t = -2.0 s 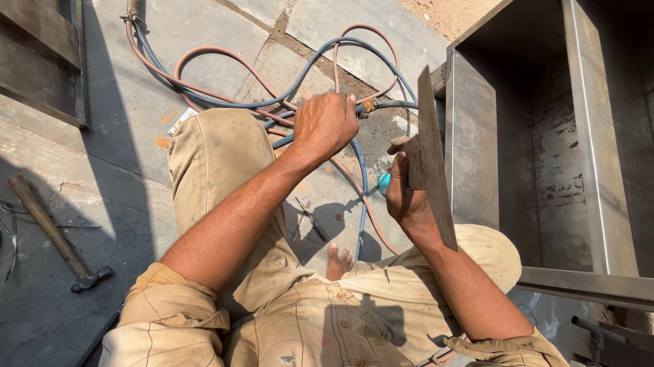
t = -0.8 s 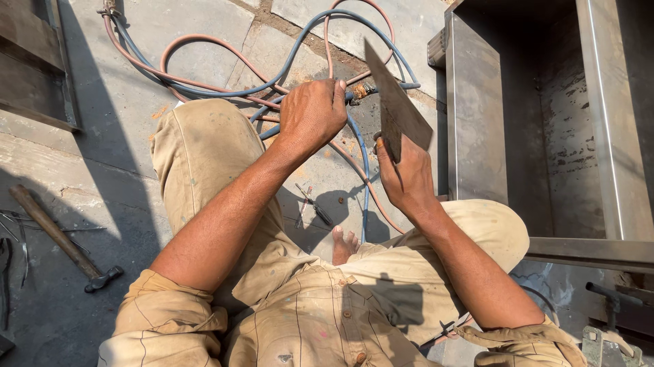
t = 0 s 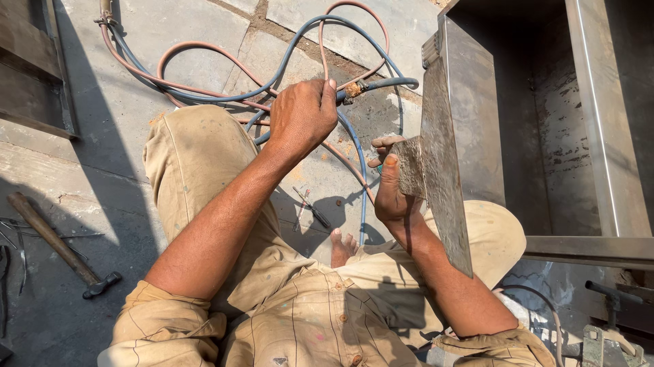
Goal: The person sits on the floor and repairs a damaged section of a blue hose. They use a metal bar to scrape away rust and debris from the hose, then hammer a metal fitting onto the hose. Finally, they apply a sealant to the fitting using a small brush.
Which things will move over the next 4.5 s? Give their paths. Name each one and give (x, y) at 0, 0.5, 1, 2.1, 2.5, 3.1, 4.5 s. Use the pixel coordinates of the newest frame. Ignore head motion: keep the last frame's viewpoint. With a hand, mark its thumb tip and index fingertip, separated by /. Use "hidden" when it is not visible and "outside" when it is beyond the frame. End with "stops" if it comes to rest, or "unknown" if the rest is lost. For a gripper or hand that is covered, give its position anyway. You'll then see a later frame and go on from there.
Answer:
blue hose with clamped fitting: (354, 90) (352, 106) (351, 99) (349, 106) (358, 95) (349, 97) (353, 114)
T-shaped flat metal scraper: (434, 163) (397, 122) (396, 107) (401, 125) (484, 146) (453, 154) (410, 148)
right hand: (389, 152)/(379, 140) (371, 149)/(366, 145) (372, 153)/(356, 159) (366, 165)/(349, 166) (397, 168)/(377, 154) (408, 175)/(397, 160) (378, 178)/(366, 175)

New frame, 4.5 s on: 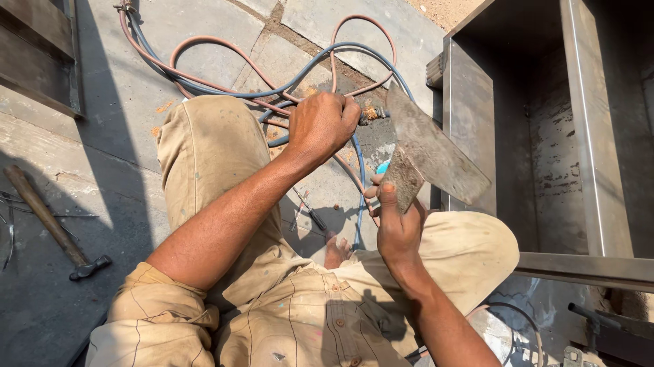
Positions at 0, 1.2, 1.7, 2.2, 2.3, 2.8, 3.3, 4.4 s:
blue hose with clamped fitting: (369, 114) (365, 109) (370, 98) (368, 106) (373, 104) (368, 105) (374, 106) (363, 118)
T-shaped flat metal scraper: (424, 151) (407, 143) (534, 193) (432, 138) (527, 186) (470, 145) (435, 138) (388, 152)
right hand: (392, 178)/(377, 175) (386, 177)/(371, 177) (439, 201)/(412, 183) (397, 185)/(371, 188) (439, 192)/(411, 176) (413, 182)/(387, 179) (396, 183)/(367, 187) (378, 189)/(379, 183)

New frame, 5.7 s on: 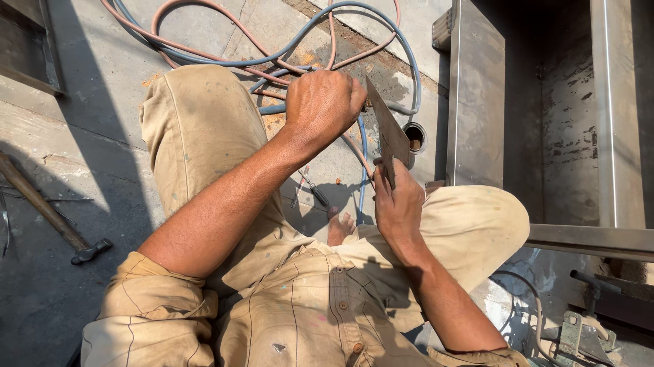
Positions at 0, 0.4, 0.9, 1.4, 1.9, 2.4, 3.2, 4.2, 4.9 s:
blue hose with clamped fitting: (368, 104) (373, 98) (366, 103) (370, 93) (368, 87) (368, 92) (369, 87) (233, 88) (216, 141)
T-shaped flat metal scraper: (388, 131) (432, 156) (392, 127) (399, 139) (418, 174) (419, 172) (430, 149) outside (358, 9)
left hand: (358, 80)/(341, 93) (359, 81)/(339, 95) (357, 79)/(337, 94) (356, 76)/(337, 92) (353, 76)/(337, 93) (352, 76)/(334, 93) (349, 67)/(332, 91) (208, 33)/(233, 21) (123, 17)/(164, 66)
right hand: (377, 170)/(381, 171) (396, 169)/(386, 157) (377, 172)/(373, 170) (378, 171)/(374, 169) (389, 167)/(386, 155) (392, 172)/(391, 158) (396, 160)/(390, 153) outside (378, 70)/(356, 76)

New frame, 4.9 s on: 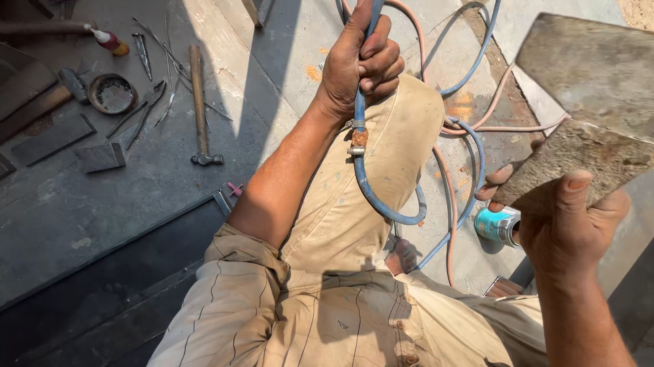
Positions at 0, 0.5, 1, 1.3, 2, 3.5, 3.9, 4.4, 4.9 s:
blue hose with clamped fitting: (359, 138) (362, 141) (364, 139) (364, 141) (364, 158) (373, 151) (373, 158) (371, 168) (375, 154)
T-shaped flat metal scraper: (582, 107) (485, 141) (596, 121) (596, 112) (439, 150) (620, 84) (459, 139) (446, 148) (474, 122)
left hand: (359, 7)/(360, 58) outside/(364, 56) outside/(366, 58) (376, 1)/(367, 61) (383, 3)/(372, 60) (388, 13)/(376, 69) (392, 12)/(377, 69) (396, 14)/(379, 71) (396, 15)/(384, 70)
right hand: (566, 171)/(529, 158) (452, 195)/(437, 201) (508, 185)/(482, 184) (506, 187)/(486, 199) (433, 209)/(436, 220) (577, 158)/(561, 140) (468, 183)/(464, 179) (459, 198)/(455, 194) (481, 185)/(474, 172)

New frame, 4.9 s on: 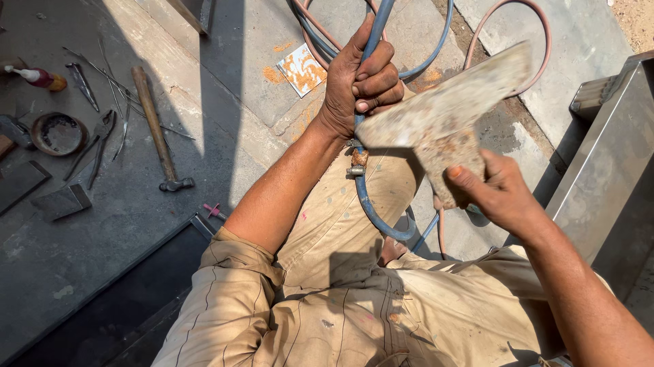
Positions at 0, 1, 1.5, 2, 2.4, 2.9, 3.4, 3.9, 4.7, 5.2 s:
blue hose with clamped fitting: (359, 158) (359, 148) (363, 144) (367, 137) (368, 139) (369, 120) (361, 142) (363, 141) stops
T-shaped flat metal scraper: (447, 112) (528, 128) (397, 214) (449, 264) (422, 338) (361, 215) (389, 206) (400, 270) (394, 293) (410, 291)
left hand: (360, 22)/(355, 75) (365, 17)/(360, 68) (389, 27)/(404, 54) (394, 26)/(401, 56) (393, 30)/(400, 57) (391, 29)/(398, 57) (393, 26)/(393, 59) (391, 23)/(392, 56) (392, 26)/(392, 58) (386, 26)/(387, 56)
right hand: (461, 172)/(453, 159) (483, 173)/(468, 164) (426, 215)/(417, 196) (450, 226)/(446, 215) (435, 240)/(440, 247) (413, 210)/(403, 179) (426, 210)/(419, 185) (423, 224)/(417, 216) (401, 232)/(414, 217) (425, 223)/(430, 215)

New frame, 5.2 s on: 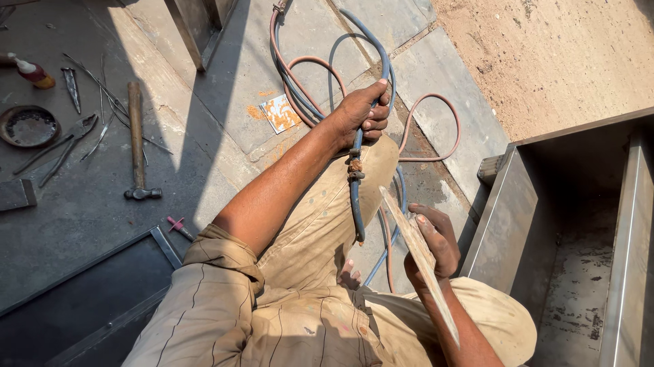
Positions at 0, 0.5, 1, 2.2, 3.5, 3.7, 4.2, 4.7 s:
blue hose with clamped fitting: (355, 166) (353, 160) (355, 182) (357, 186) (376, 107) (379, 97) (244, 191) (244, 191)
T-shaped flat metal scraper: (419, 255) (407, 171) (455, 139) (423, 155) (360, 234) hidden hidden hidden
small flat metal putty blade: (15, 194) (15, 194) (15, 194) (15, 194) (15, 194) (15, 194) (54, 241) (183, 174)
small white plate smeared with orange putty: (281, 113) (281, 113) (281, 113) (281, 113) (281, 113) (287, 116) (302, 124) hidden
left hand: (382, 85)/(381, 106) (373, 81)/(362, 111) (373, 85)/(362, 115) (370, 85)/(357, 115) unknown
right hand: (412, 232)/(418, 221) (405, 206)/(411, 193) (444, 182)/(439, 170) (425, 194)/(441, 197) (358, 184)/(376, 158) (340, 162)/(350, 135) (294, 155)/(290, 142) (264, 149)/(262, 138)

